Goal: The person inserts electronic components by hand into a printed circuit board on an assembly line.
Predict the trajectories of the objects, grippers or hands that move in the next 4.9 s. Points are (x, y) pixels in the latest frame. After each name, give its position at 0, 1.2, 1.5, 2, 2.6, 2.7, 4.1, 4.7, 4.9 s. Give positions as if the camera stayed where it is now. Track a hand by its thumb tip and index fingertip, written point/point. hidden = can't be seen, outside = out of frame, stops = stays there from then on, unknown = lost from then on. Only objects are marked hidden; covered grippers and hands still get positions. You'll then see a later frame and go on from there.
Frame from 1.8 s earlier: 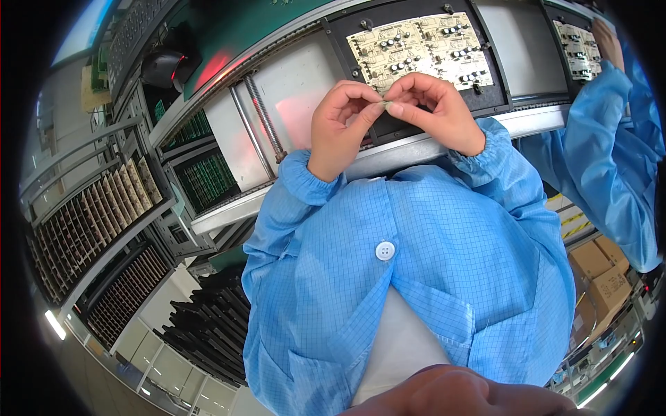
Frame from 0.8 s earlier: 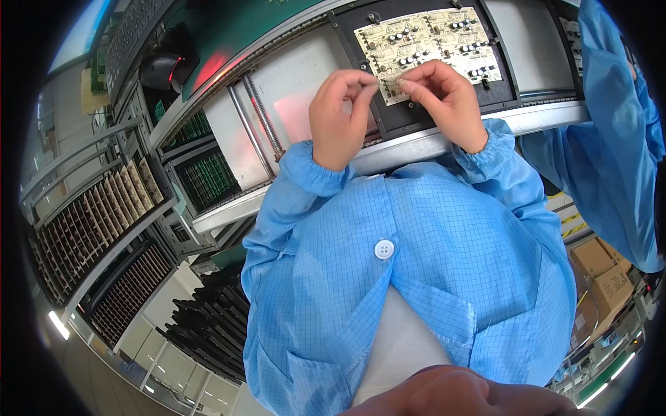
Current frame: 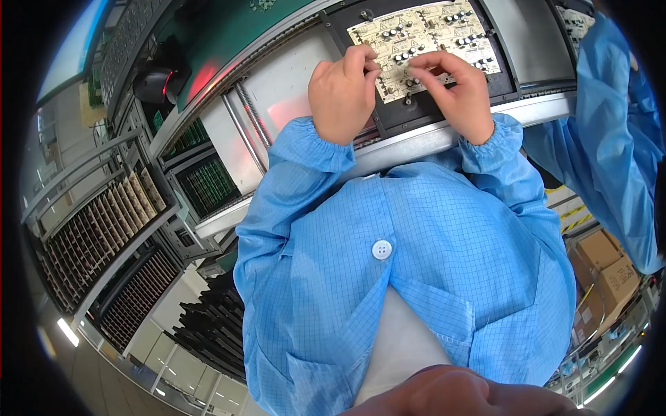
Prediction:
cream circuit board panel: (425, 48) (434, 43) (433, 41) (435, 40) (440, 30) stops
black board carrier pallet: (425, 54) (434, 48) (432, 47) (435, 46) (438, 34) stops
black board carrier pallet: hidden hidden hidden hidden hidden hidden (191, 226) (238, 138) (231, 150)
left hand: (378, 72)/(371, 53) (294, 177)/(275, 156) (282, 194)/(270, 171) (267, 190)/(273, 169) (263, 182)/(271, 163) (263, 180)/(271, 161) (261, 198)/(258, 178) (243, 144)/(215, 143) (201, 154)/(193, 154)
right hand: (416, 74)/(414, 63) (416, 78)/(417, 75) (419, 77)/(421, 75) (424, 76)/(424, 75) (391, 95)/(383, 83) (369, 108)/(361, 99) (322, 157)/(291, 140) (348, 130)/(338, 127) (355, 128)/(344, 121)

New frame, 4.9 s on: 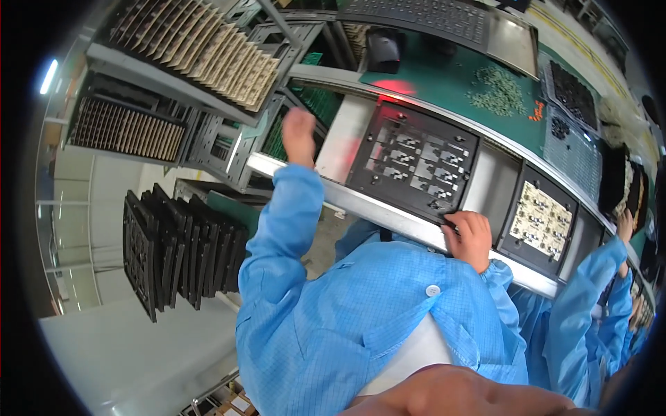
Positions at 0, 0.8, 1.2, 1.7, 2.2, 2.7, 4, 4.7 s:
black board carrier pallet: (414, 164) (419, 163) (421, 157) (421, 157) (421, 157) (421, 157) (439, 164) (433, 163)
cream circuit board panel: hidden (378, 131) (399, 132) (395, 92) (398, 91) (442, 160) (432, 166) (432, 166)
left hand: (310, 120)/(303, 112) (320, 150)/(335, 138) (354, 89)/(365, 95) (356, 65)/(355, 63) (360, 61)/(359, 60) (357, 126)/(356, 117) (395, 183)/(399, 179) (386, 152)/(388, 131)
right hand: (448, 228)/(450, 219) (465, 194)/(466, 184) (449, 161)/(450, 138) (436, 113)/(439, 97) (438, 115)/(443, 97) (475, 200)/(488, 174) (469, 195)/(475, 192) (477, 196)/(475, 186)

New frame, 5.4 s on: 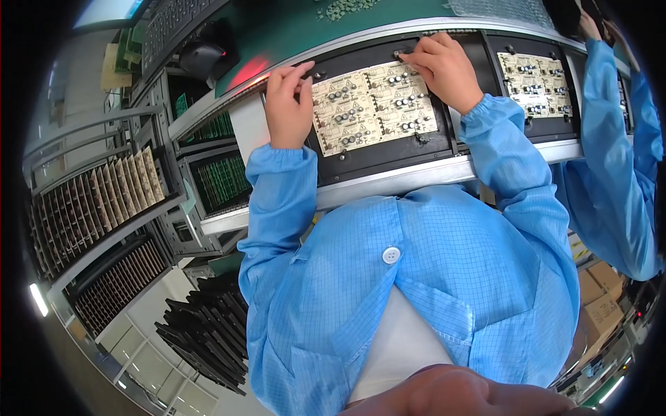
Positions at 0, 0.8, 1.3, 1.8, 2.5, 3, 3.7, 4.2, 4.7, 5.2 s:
handful of small green components: hidden hidden (337, 4) (314, 3) (352, 71) hidden hidden (355, 98) (359, 112) hidden
left hand: (310, 82)/(314, 66) (330, 47)/(329, 33) (341, 7)/(336, 2) outside (352, 71)/(350, 64) (367, 88)/(369, 84) (368, 95)/(375, 88) (348, 100)/(351, 85) (354, 110)/(358, 103) (392, 134)/(395, 132)
right hand: (415, 63)/(406, 57) (414, 63)/(408, 50) outside outside (402, 60)/(402, 54) (421, 46)/(410, 33) (402, 70)/(400, 65) (390, 113)/(391, 107) (392, 114)/(393, 107) (426, 83)/(418, 64)

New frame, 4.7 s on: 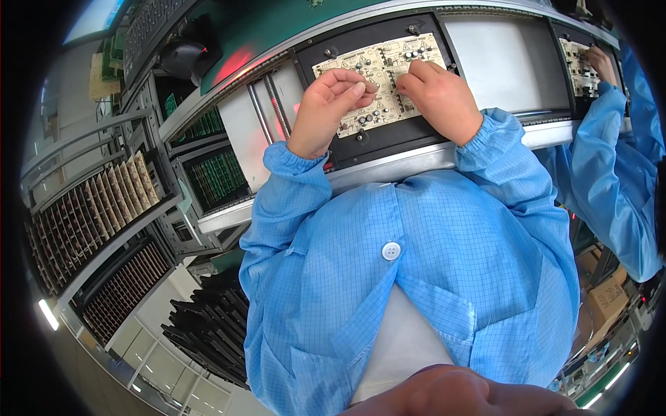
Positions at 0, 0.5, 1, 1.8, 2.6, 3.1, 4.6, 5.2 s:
handful of small green components: (368, 88) hidden hidden (331, 73) (361, 87) (369, 64) hidden hidden
left hand: (363, 87)/(366, 79) (406, 112)/(410, 110) (416, 114)/(422, 109) (322, 74)/(329, 66) (356, 88)/(358, 66) (364, 71)/(367, 63) (337, 82)/(332, 71) (202, 255)/(194, 254)
right hand: (405, 90)/(405, 82) (443, 54)/(431, 34) (436, 57)/(427, 46) (376, 91)/(376, 86) (372, 87)/(374, 77) (413, 61)/(401, 53) (392, 154)/(384, 141) (397, 110)/(394, 96)

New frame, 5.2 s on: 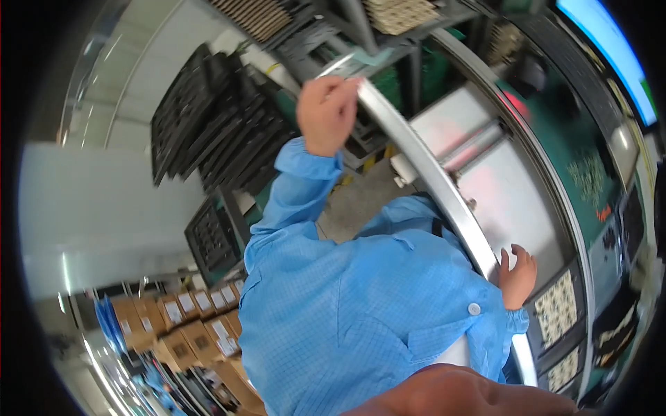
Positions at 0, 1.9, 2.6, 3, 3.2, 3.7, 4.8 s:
black board carrier pallet: hidden (497, 183) (506, 194) (503, 189) stops
cream circuit board panel: hidden (403, 19) (484, 158) (505, 141) (514, 122) (518, 109) (515, 191)
left hand: (354, 92)/(360, 83) (392, 38)/(385, 35) (436, 113)/(454, 110) (487, 81)/(497, 86) (491, 69)/(489, 62) (494, 61)/(487, 52) (472, 167)/(481, 162)
right hand: (507, 253)/(516, 248) (517, 232)/(524, 223) (533, 226)/(531, 219) (527, 198)/(534, 179) (538, 170)/(542, 157) (546, 154)/(550, 144) (520, 241)/(530, 235)

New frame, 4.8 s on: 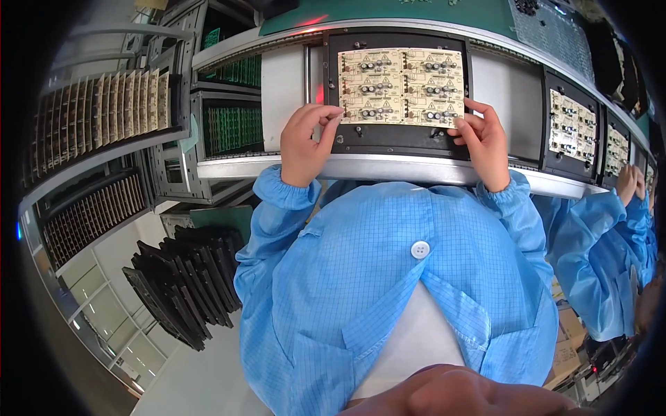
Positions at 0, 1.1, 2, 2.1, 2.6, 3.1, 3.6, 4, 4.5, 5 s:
left hand: (338, 123)/(339, 110) (366, 126)/(374, 116) (343, 86)/(340, 58) (348, 73)/(348, 47) (363, 56)/(368, 52) (364, 56)/(368, 51) (407, 3)/outside outside outside outside
right hand: (459, 120)/(463, 101) (469, 97)/(467, 86) (471, 89)/(469, 75) (467, 77)/(462, 60) (459, 68)/(451, 57) (469, 101)/(468, 96) (464, 92)/(462, 79) (461, 11)/(468, 6) (448, 3)/(451, 2) (477, 39)/(462, 34)

